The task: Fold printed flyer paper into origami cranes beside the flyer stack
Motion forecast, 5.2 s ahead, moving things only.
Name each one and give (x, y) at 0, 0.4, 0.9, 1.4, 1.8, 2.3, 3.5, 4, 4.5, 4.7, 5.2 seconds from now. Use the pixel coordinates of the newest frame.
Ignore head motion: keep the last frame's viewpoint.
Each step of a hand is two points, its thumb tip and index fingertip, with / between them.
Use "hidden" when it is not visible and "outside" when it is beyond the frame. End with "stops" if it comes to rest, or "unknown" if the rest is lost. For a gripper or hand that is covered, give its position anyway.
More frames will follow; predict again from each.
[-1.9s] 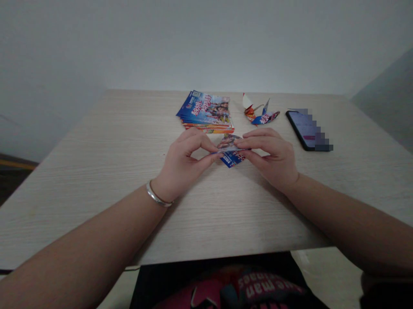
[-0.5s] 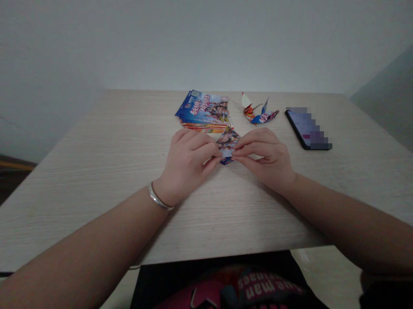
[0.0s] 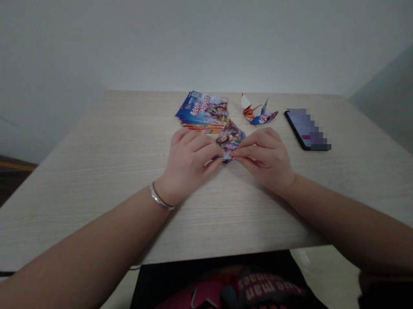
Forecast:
partly folded printed flyer: (230, 142) (231, 146) (233, 152) (231, 152) (232, 149) (233, 145) (233, 149) (235, 148) (237, 148) (236, 147) (234, 144)
left hand: (222, 156)/(220, 158) (219, 155)/(217, 153) (219, 155)/(216, 159) (217, 155)/(215, 159) (218, 154)/(212, 159) (219, 153)/(217, 157) (218, 153)/(216, 158) (218, 151)/(216, 150) (214, 149)/(213, 150) (212, 148)/(212, 150) (210, 149)/(211, 150)
right hand: (233, 156)/(231, 158) (239, 153)/(238, 155) (237, 156)/(234, 156) (234, 154)/(233, 153) (237, 152)/(238, 153) (235, 155)/(233, 143) (233, 153)/(250, 111) (237, 150)/(252, 111) (240, 147)/(247, 118) (242, 142)/(252, 133) (247, 142)/(247, 135)

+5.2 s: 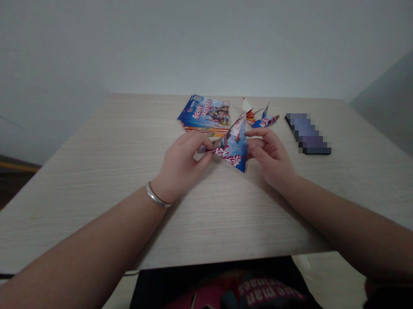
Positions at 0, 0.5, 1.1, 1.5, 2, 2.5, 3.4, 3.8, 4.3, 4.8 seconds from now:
partly folded printed flyer: (233, 147) (225, 147) (228, 157) (227, 153) (228, 149) (226, 146) (231, 146) (232, 147) (232, 148) (231, 153)
left hand: (210, 151)/(211, 152) (224, 163)/(219, 148) (224, 163)/(228, 127) (229, 168)/(225, 122) (228, 165)/(225, 122) (223, 161)/(228, 127) (225, 158)/(228, 147) (220, 154)/(226, 148) (220, 153)/(225, 148) (221, 158)/(227, 152)
right hand: (246, 145)/(247, 138) (236, 152)/(241, 148) (231, 163)/(235, 161) (232, 166)/(230, 153) (230, 165)/(237, 149) (231, 163)/(230, 150) (236, 153)/(241, 150) (242, 148)/(242, 144) (240, 154)/(240, 149) (233, 156)/(234, 151)

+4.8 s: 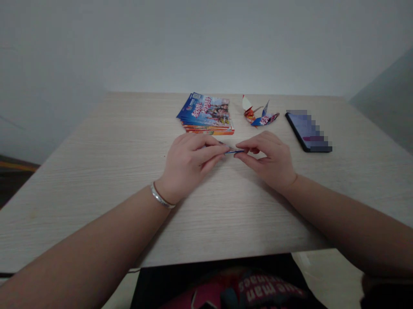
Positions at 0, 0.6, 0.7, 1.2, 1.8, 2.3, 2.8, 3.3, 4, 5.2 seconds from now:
partly folded printed flyer: (232, 151) (230, 152) (229, 151) (226, 147) (228, 149) (228, 150) (228, 150) (228, 151) (228, 152) (225, 145)
left hand: (222, 156)/(229, 151) (221, 156)/(229, 151) (221, 156)/(229, 152) (221, 154)/(226, 148) (224, 155)/(226, 153) (226, 158)/(227, 156) (224, 157)/(222, 155) (224, 157)/(221, 157) (217, 153)/(212, 155) (207, 144)/(208, 131)
right hand: (234, 154)/(236, 149) (233, 156)/(234, 153) (233, 155)/(233, 154) (239, 152)/(240, 151) (238, 154)/(237, 155) (235, 157)/(234, 161) (239, 158)/(237, 161) (238, 159)/(238, 165) (240, 160)/(242, 164) (241, 158)/(236, 135)

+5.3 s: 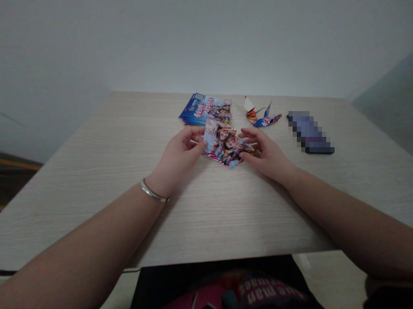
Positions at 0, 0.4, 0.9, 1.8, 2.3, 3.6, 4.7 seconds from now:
partly folded printed flyer: (225, 144) (229, 150) (229, 139) (232, 153) (228, 152) (223, 156) (223, 161)
left hand: (207, 143)/(209, 131) (215, 147)/(217, 139) (213, 150)/(214, 140) (210, 161)/(217, 155) (204, 157)/(214, 155) (223, 180)/(225, 163) (220, 175)/(217, 168)
right hand: (240, 155)/(238, 132) (244, 147)/(242, 146) (246, 145)/(245, 148) (253, 147)/(243, 147) (255, 155)/(244, 152) (240, 157)/(237, 154) (237, 175)/(233, 170)

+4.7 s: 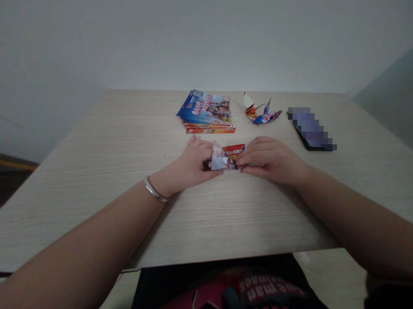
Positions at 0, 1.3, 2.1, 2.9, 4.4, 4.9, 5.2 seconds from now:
partly folded printed flyer: (225, 158) (232, 152) (234, 171) (231, 165) (232, 156) (233, 152) (230, 143)
left hand: (222, 173)/(219, 166) (228, 173)/(228, 150) (226, 175)/(226, 179) (222, 167)/(225, 171) (219, 161)/(224, 161) (222, 166)/(227, 169) (220, 161)/(226, 162)
right hand: (241, 172)/(236, 168) (243, 164)/(239, 147) (247, 189)/(235, 180) (238, 168)/(231, 166) (248, 166)/(242, 158) (252, 166)/(240, 170) (251, 157)/(235, 149)

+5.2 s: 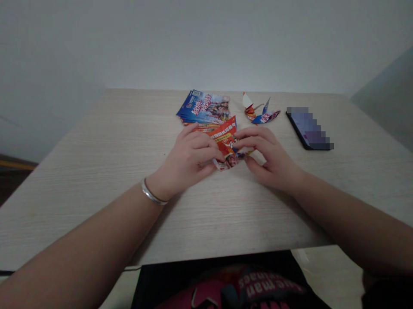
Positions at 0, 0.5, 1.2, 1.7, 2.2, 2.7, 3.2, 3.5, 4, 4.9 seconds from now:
partly folded printed flyer: (227, 144) (224, 141) (217, 140) (219, 148) (224, 146) (219, 148) (226, 148) (226, 146) (225, 155) (222, 153)
left hand: (218, 162)/(223, 162) (225, 160)/(220, 160) (226, 156)/(218, 159) (227, 158)/(217, 155) (227, 158)/(230, 139) (229, 158)/(224, 131) (226, 170)/(221, 150) (223, 171)/(215, 143) (217, 176)/(214, 166) (217, 161)/(216, 143)
right hand: (248, 158)/(232, 150) (235, 162)/(227, 129) (228, 159)/(217, 138) (229, 159)/(219, 142) (232, 150)/(228, 140) (224, 154)/(223, 146) (228, 146)/(231, 144) (231, 145)/(232, 143) (234, 159)/(229, 144) (234, 156)/(233, 162)

